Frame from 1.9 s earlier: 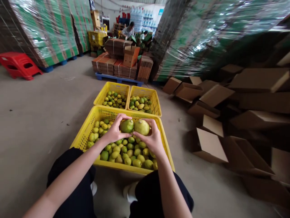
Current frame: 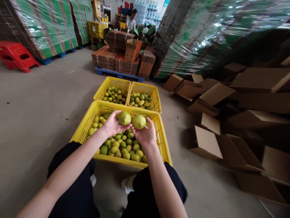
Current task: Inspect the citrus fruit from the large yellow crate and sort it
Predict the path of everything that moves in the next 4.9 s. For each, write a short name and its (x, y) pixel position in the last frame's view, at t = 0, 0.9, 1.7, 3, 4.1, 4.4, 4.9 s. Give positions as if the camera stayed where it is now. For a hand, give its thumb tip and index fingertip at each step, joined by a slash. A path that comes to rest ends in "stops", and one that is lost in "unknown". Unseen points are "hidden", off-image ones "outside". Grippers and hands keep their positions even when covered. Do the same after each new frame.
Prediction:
large bumpy green-yellow lemon: (124, 118) (124, 117) (126, 111) (112, 116) (117, 115) (120, 113) (118, 115)
large pale yellow-green lemon: (139, 122) (138, 122) (141, 116) (141, 127) (140, 124) (140, 118) (144, 123)
left hand: (121, 113)/(130, 117) (126, 114)/(124, 111) (122, 112)/(124, 105) (109, 107)/(117, 107) (115, 107)/(121, 103) (118, 104)/(123, 103) (116, 108)/(121, 102)
right hand: (147, 116)/(137, 119) (140, 118)/(140, 117) (147, 117)/(145, 114) (147, 116)/(139, 118) (145, 112)/(139, 115) (146, 110)/(143, 112) (153, 114)/(145, 111)

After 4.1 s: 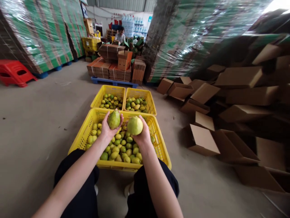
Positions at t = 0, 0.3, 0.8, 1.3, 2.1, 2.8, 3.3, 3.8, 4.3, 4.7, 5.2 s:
large bumpy green-yellow lemon: (114, 119) (117, 117) (115, 119) (115, 118) (119, 125) (122, 132) (123, 129) (120, 127) (122, 122) (116, 122) (117, 124)
large pale yellow-green lemon: (135, 125) (134, 120) (137, 123) (132, 121) (131, 128) (135, 132) (135, 128) (134, 127) (136, 122) (135, 123) (136, 126)
left hand: (111, 112)/(116, 108) (113, 109)/(118, 108) (112, 113)/(116, 107) (112, 111)/(115, 108) (113, 114)/(116, 116) (122, 122)/(127, 124) (123, 118)/(126, 119) (121, 116)/(124, 118) (117, 110)/(123, 113) (112, 113)/(116, 113) (114, 115)/(117, 112)
right hand: (138, 115)/(133, 117) (139, 112)/(136, 115) (144, 115)/(137, 113) (138, 113)/(135, 111) (136, 120)/(131, 119) (139, 125)/(139, 125) (136, 123)/(136, 121) (133, 120)/(133, 119) (141, 113)/(136, 113) (141, 115)/(133, 116) (141, 119)/(136, 116)

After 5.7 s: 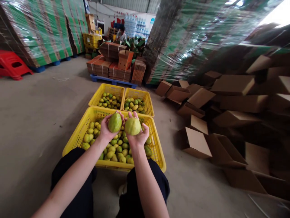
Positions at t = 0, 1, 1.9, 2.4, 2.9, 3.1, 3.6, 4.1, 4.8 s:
large bumpy green-yellow lemon: (115, 122) (116, 123) (115, 149) (111, 151) (111, 151) (111, 151) (111, 151) (111, 151) (109, 152)
large pale yellow-green lemon: (133, 126) (133, 127) (147, 130) (142, 137) (130, 134) (138, 95) hidden hidden hidden
left hand: (113, 115)/(116, 111) (113, 116)/(118, 109) (121, 143)/(120, 141) (106, 142)/(102, 143) (98, 149)/(98, 153) (98, 149)/(99, 152) (96, 150)/(97, 152) (97, 150)/(99, 152) (104, 156)/(103, 138)
right hand: (142, 122)/(136, 114) (139, 121)/(136, 117) (150, 125)/(148, 124) (144, 132)/(141, 131) (135, 124)/(135, 124) (145, 110)/(143, 111) (135, 143)/(134, 143) (131, 142)/(133, 139) (105, 145)/(112, 150)

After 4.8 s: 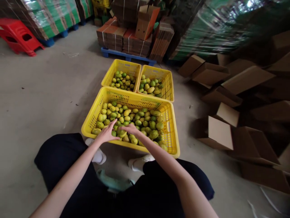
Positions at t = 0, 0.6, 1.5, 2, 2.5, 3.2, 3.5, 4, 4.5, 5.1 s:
large bumpy green-yellow lemon: (122, 133) (115, 132) (113, 134) (113, 132) (132, 103) (135, 108) (138, 114) (137, 105) (137, 104) (148, 116)
small green lemon: hidden hidden hidden (133, 115) (137, 115) (151, 112) (152, 111) (154, 108) (151, 105) (138, 113)
left hand: (118, 137)/(117, 120) (117, 135)/(118, 125) (117, 133)/(116, 125) (117, 133)/(115, 124) (136, 115)/(130, 98) (137, 117)/(133, 102) (136, 106)/(144, 113) (142, 113)/(137, 98) (138, 115)/(138, 95) (139, 125)/(144, 102)
right hand: (119, 127)/(126, 132) (135, 121)/(137, 118) (134, 121)/(132, 115) (133, 118)/(133, 114) unknown

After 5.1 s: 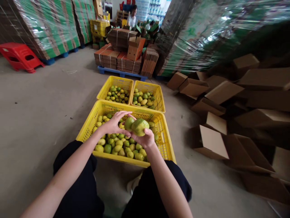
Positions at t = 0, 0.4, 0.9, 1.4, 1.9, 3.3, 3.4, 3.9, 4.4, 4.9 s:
large bumpy green-yellow lemon: (140, 127) (138, 127) (141, 122) (139, 125) (136, 122) (138, 122) (138, 123) (135, 122) (133, 122) (141, 123)
small green lemon: (130, 124) (127, 119) (129, 119) (131, 115) (123, 115) (122, 119) (120, 120) (121, 121) (118, 119) (119, 118)
left hand: (131, 137)/(135, 114) (130, 127)/(130, 114) (128, 122)/(133, 113) (129, 122)/(128, 112) (123, 112)/(124, 111) (121, 110)/(125, 114) (122, 111)/(124, 114) (122, 109)/(125, 116) (120, 107)/(119, 116) (120, 112)/(123, 112)
right hand: (142, 127)/(131, 123) (139, 125)/(132, 120) (134, 125)/(143, 115) (142, 115)/(139, 119) (141, 117)/(139, 117) (142, 115)/(139, 115) (142, 116)/(139, 116) (134, 123)/(138, 115) (128, 130)/(136, 116) (145, 116)/(139, 117)

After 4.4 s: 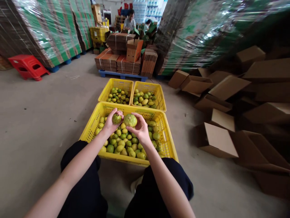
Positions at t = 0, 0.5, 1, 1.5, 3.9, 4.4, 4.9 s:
large bumpy green-yellow lemon: (130, 121) (139, 122) (136, 121) (138, 119) (156, 130) (133, 145) hidden
small green lemon: (116, 118) (118, 118) (123, 118) (125, 117) hidden hidden hidden
left hand: (118, 107)/(118, 115) (118, 112)/(121, 112) (118, 109)/(122, 109) (121, 109)/(126, 105) (115, 101)/(114, 103) (114, 146)/(113, 147) (115, 145)/(113, 149)
right hand: (126, 128)/(133, 115) (142, 114)/(137, 115) (145, 110)/(141, 113) (144, 112)/(140, 108) (159, 126)/(157, 123) (132, 139)/(133, 139) unknown

